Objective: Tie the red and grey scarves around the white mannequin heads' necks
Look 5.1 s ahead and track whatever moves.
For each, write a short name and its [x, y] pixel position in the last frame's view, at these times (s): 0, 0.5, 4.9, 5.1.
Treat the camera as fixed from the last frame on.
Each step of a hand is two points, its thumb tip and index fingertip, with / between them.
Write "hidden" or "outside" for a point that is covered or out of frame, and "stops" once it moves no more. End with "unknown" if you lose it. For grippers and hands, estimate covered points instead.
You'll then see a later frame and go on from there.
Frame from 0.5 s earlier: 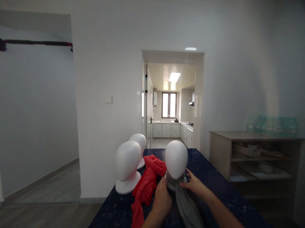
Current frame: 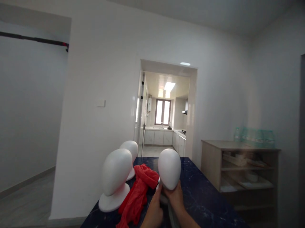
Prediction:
white mannequin head: [170, 173] [171, 178] [189, 153] [189, 153]
grey scarf: [171, 209] [168, 212] [207, 174] [207, 174]
white mannequin head: [116, 177] [116, 177] hidden [142, 165]
left hand: [160, 212]/[162, 185] [159, 197]/[161, 182] unknown

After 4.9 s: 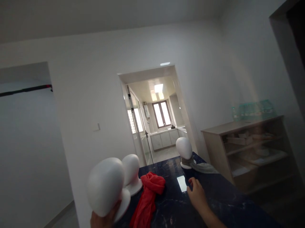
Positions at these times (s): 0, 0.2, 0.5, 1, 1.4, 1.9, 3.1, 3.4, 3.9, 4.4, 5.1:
white mannequin head: hidden [139, 176] [165, 170] [168, 175] [170, 178] stops
light red scarf: [147, 196] [147, 196] [147, 196] [147, 196] [142, 201] [147, 190] [138, 181] [139, 178] [136, 169] [153, 168] [166, 150]
right hand: [190, 186]/[189, 183] [190, 186]/[188, 183] [194, 186]/[192, 182] [193, 187]/[192, 183] [194, 187]/[192, 183] [194, 184]/[193, 179] [152, 167]/[150, 169] [155, 173]/[156, 174] [159, 174]/[160, 175] [157, 194]/[152, 187] [195, 149]/[199, 154]

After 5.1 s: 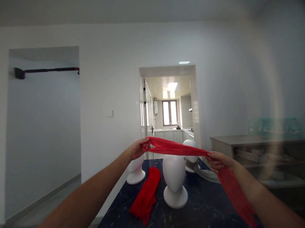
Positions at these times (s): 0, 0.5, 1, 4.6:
light red scarf: [179, 149] [176, 146] [189, 170] [168, 196]
left hand: [150, 140]/[148, 142] [154, 141]/[155, 143] [156, 165]/[157, 168] [164, 193]/[163, 191]
right hand: [207, 154]/[209, 160] [188, 144]/[188, 148] [185, 163]/[184, 167] [173, 202]/[170, 194]

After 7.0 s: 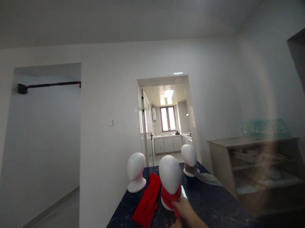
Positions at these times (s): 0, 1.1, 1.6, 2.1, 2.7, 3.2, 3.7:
light red scarf: hidden [173, 203] [172, 204] [172, 203] [172, 202] [172, 197] hidden

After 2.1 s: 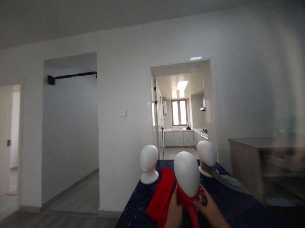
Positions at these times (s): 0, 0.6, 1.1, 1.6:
light red scarf: [188, 203] [188, 202] [188, 196] hidden
left hand: [186, 208]/[180, 183] [186, 205]/[179, 183] [182, 208]/[181, 184] [195, 220]/[197, 202]
right hand: [195, 201]/[198, 186] [192, 200]/[195, 184] [188, 193]/[194, 184] unknown

